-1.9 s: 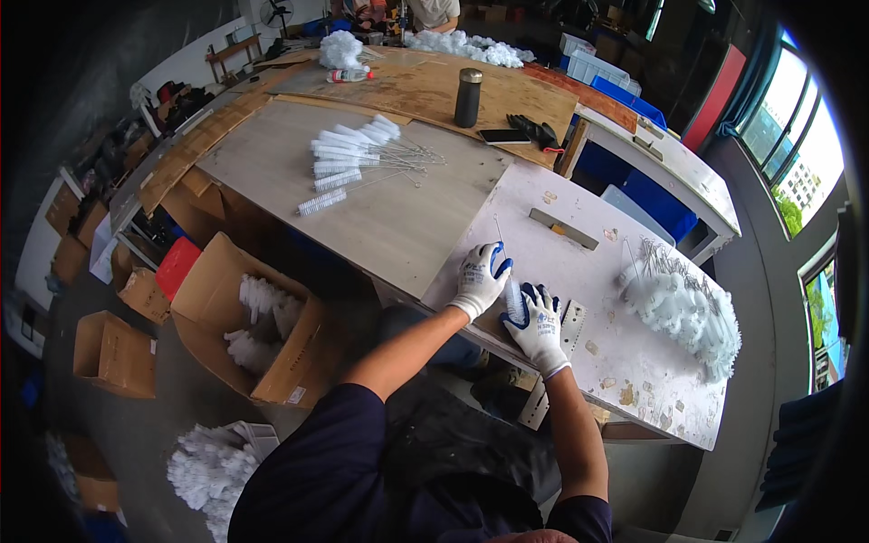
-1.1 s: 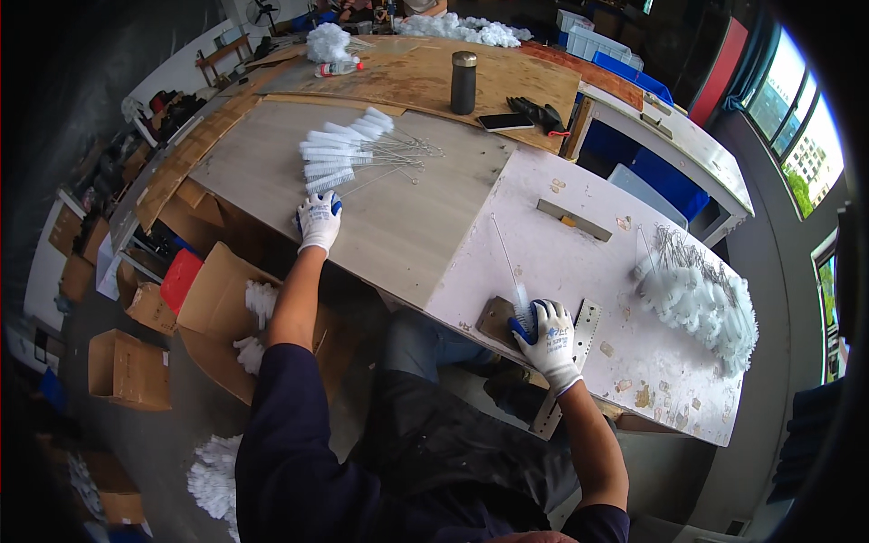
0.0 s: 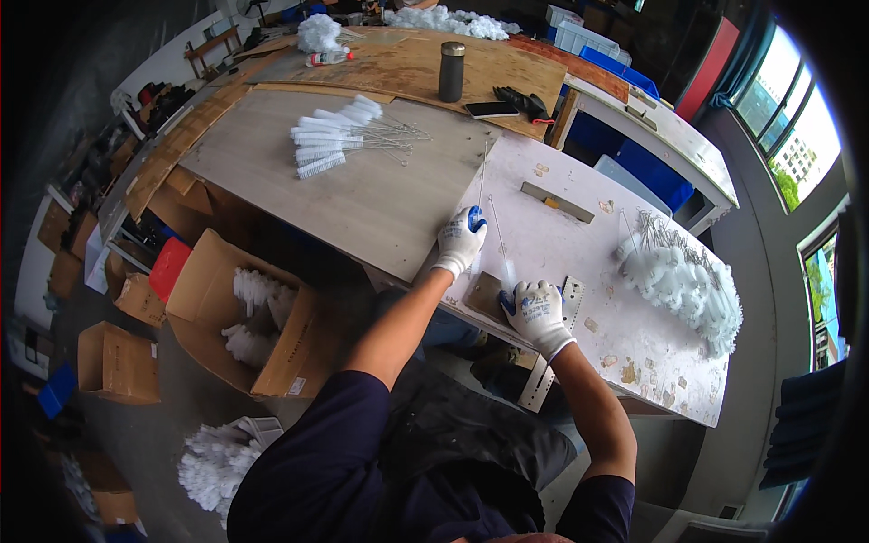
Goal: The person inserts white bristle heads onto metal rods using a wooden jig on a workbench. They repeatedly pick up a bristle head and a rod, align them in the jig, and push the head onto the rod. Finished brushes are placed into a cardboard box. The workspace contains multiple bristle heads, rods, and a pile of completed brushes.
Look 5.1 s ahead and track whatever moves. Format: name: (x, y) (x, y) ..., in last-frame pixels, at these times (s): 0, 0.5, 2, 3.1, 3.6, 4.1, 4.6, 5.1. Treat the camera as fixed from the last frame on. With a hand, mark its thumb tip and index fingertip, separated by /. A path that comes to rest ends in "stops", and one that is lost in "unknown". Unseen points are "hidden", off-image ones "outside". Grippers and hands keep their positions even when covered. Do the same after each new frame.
white bristle brush with wire handle: (477, 244) (474, 251) (473, 250) (524, 267) (528, 261) (555, 274) (512, 343) (498, 363)
left hand: (485, 224)/(475, 212) (475, 222)/(467, 208) (474, 218)/(462, 209) (530, 249)/(532, 247) (530, 254)/(532, 248) (545, 262)/(547, 263) (509, 342)/(516, 345) (506, 338)/(508, 352)
right hand: (505, 301)/(524, 301) (507, 306)/(514, 305) (614, 297)/(611, 296) (527, 284)/(527, 283) (517, 318)/(513, 283) (508, 308)/(514, 303) (517, 315)/(517, 316) (505, 300)/(517, 312)

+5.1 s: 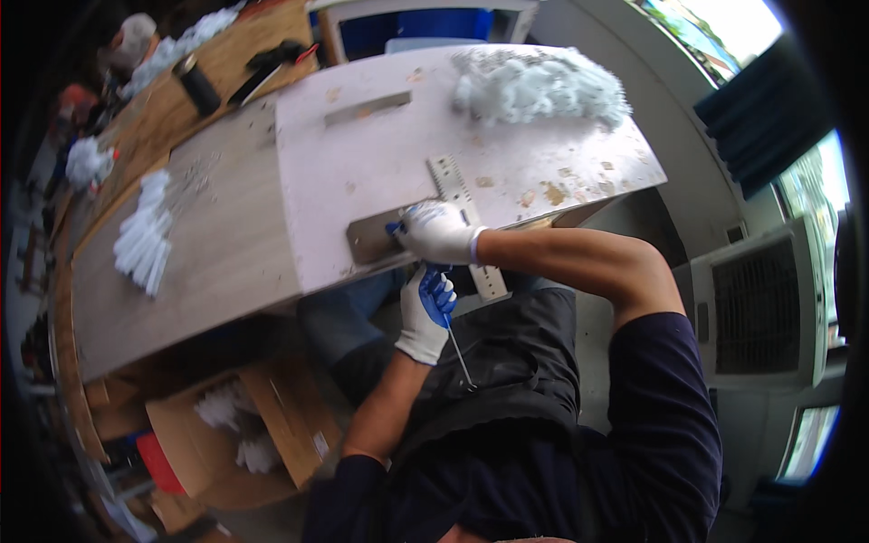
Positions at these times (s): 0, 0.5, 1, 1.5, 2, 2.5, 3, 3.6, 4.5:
white bristle brush with wire handle: (436, 288) (405, 256) (368, 253) (370, 224) (403, 203) (381, 204) (369, 207) (439, 143) hidden
white bristle brush with wire handle: (159, 265) (159, 265) (159, 265) (159, 265) (159, 265) (159, 265) (136, 280) (332, 239) (363, 195)
left hand: (424, 259)/(437, 269) (393, 277)/(402, 291) (363, 302)/(354, 279) (334, 192)/(339, 181) (393, 158)/(402, 159) (178, 219)/(166, 202) (150, 248)/(149, 242) (306, 203)/(308, 197) (341, 164)/(351, 157)
right hand: (395, 229)/(415, 229) (433, 252)/(425, 217) (410, 252)/(421, 232) (417, 240)/(423, 225) (409, 236)/(420, 222) (419, 238)/(414, 212) (405, 244)/(405, 218) (449, 182)/(450, 174) (407, 204)/(411, 206)

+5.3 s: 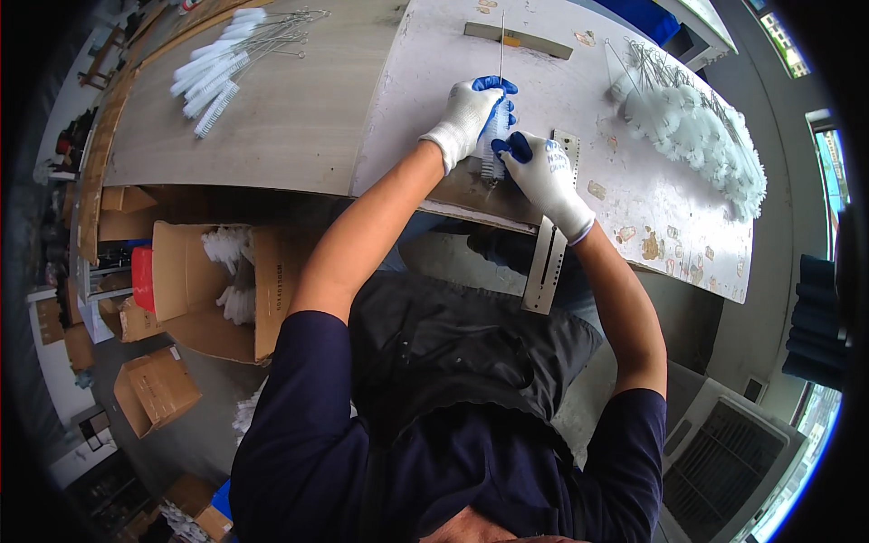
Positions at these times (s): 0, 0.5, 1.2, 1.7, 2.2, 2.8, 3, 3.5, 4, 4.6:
white bristle brush with wire handle: (496, 136) (500, 123) (470, 206) (501, 259) (459, 216) (428, 184) (431, 161) (501, 141) (487, 141) (479, 139)
white bristle brush with wire handle: (219, 106) (219, 106) (219, 106) (219, 106) (219, 106) (219, 106) (219, 106) (219, 106) (219, 106) (257, 113)
left hand: (505, 92)/(515, 92) (508, 98)/(518, 100) (466, 211)/(471, 200) (498, 234)/(500, 251) (439, 222)/(436, 245) (400, 196)/(410, 179) (401, 144)/(413, 129) (508, 112)/(522, 120) (400, 86)/(391, 81) (273, 79)/(270, 82)
right hand: (500, 154)/(511, 144) (502, 182)/(489, 158) (503, 192)/(507, 193) (494, 183)/(503, 188) (498, 209)/(505, 185) (481, 198)/(494, 192) (471, 194)/(489, 189) (477, 201)/(490, 197) (489, 186)/(509, 175) (496, 192)/(508, 170)

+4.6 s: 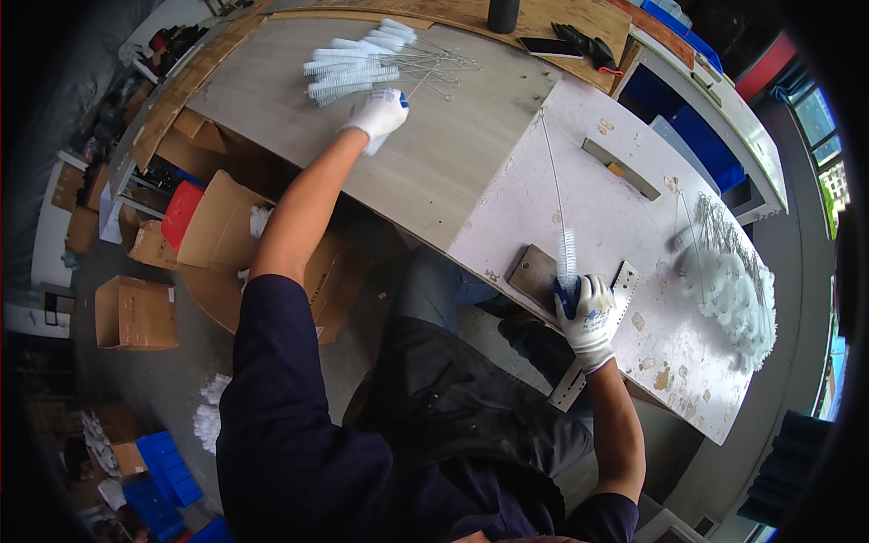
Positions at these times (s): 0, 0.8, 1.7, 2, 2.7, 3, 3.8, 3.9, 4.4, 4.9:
white bristle brush with wire handle: (566, 250) (583, 245) (772, 316) hidden hidden hidden hidden hidden hidden hidden
white bristle brush with wire handle: (384, 129) (530, 189) (523, 214) (539, 213) (585, 247) (583, 254) (592, 246) (593, 247) (615, 259) (627, 281)
white bristle brush with wire handle: hidden (545, 186) (571, 160) (571, 160) (571, 160) (571, 160) (571, 160) (571, 160) (580, 169) (520, 83)
left hand: (409, 106)/(404, 107) (528, 151)/(533, 154) (527, 178)/(532, 175) (542, 180)/(552, 180) (589, 211)/(603, 212) (589, 217)/(603, 221) (592, 225)/(603, 230) (595, 227)/(605, 234) (575, 176)/(587, 158) (548, 221)/(559, 191)
right hand: (562, 298)/(579, 285) (566, 285)/(584, 280) (768, 321)/(778, 323) (664, 308)/(669, 306) (583, 265)/(588, 267) (580, 271)/(583, 270) (564, 297)/(564, 269) (561, 295)/(565, 276) (560, 292)/(566, 284) (569, 296)/(571, 289)

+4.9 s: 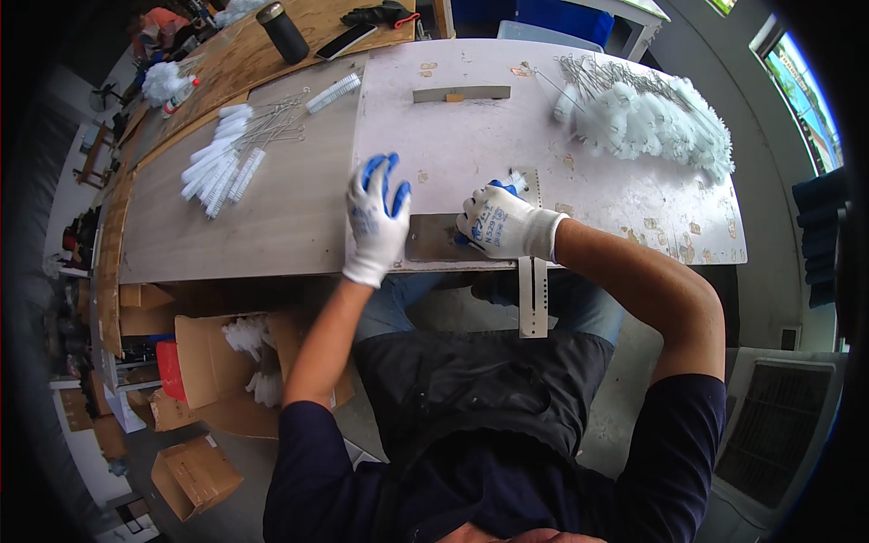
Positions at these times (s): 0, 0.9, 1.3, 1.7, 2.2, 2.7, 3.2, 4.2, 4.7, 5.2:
white bristle brush with wire handle: (516, 182) (532, 275) (479, 253) (454, 238) (442, 217) (448, 199) (464, 213) (438, 216) (433, 210) (572, 109)
white bristle brush with wire handle: (330, 95) (330, 95) (330, 95) (330, 95) (330, 95) (330, 95) (330, 95) (325, 93) (356, 125) (384, 181)
left hand: (406, 187)/(394, 157) (511, 254)/(522, 268) (478, 260)/(486, 274) (429, 269)/(423, 255) (409, 241)/(412, 241) (415, 203)/(416, 203) (431, 172)/(447, 172) (313, 110)/(302, 98) (331, 129)/(335, 119) (358, 169)/(363, 160)
right hand: (478, 233)/(478, 224) (486, 205)/(506, 202) (505, 223)/(504, 206) (495, 225)/(493, 205) (490, 206)/(499, 195) (488, 208)/(499, 196) (482, 246)/(490, 224) (466, 257)/(478, 236) (464, 248)/(474, 227) (575, 137)/(563, 149)

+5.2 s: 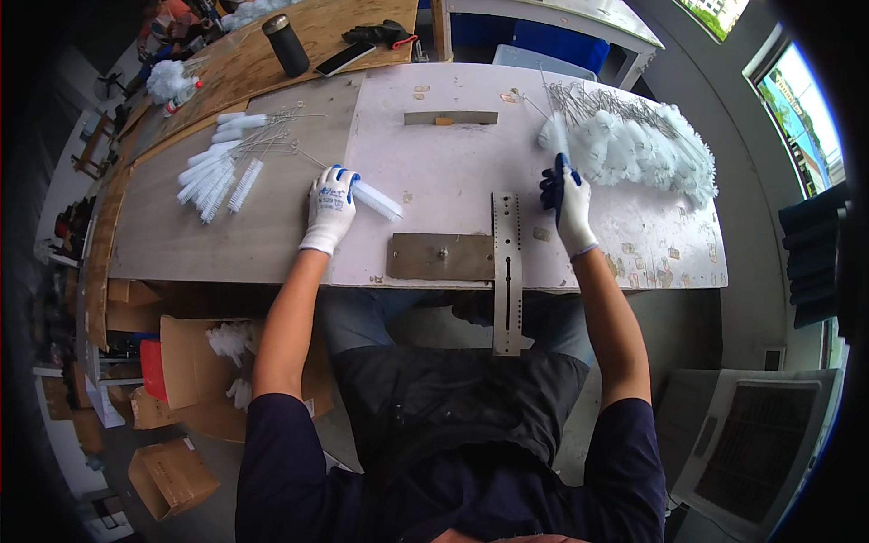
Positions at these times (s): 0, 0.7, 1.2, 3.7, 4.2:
white bristle brush with wire handle: (372, 198) (424, 203) (435, 199) (451, 271) (423, 264)
left hand: (348, 185)/(353, 176) (395, 190)/(419, 172) (419, 176)/(438, 169) (433, 284)/(437, 302) (396, 300)/(393, 284)
right hand: (558, 164)/(545, 174) (441, 215)/(444, 221) (444, 210)/(444, 208) (471, 272)/(473, 240) (457, 272)/(468, 254)

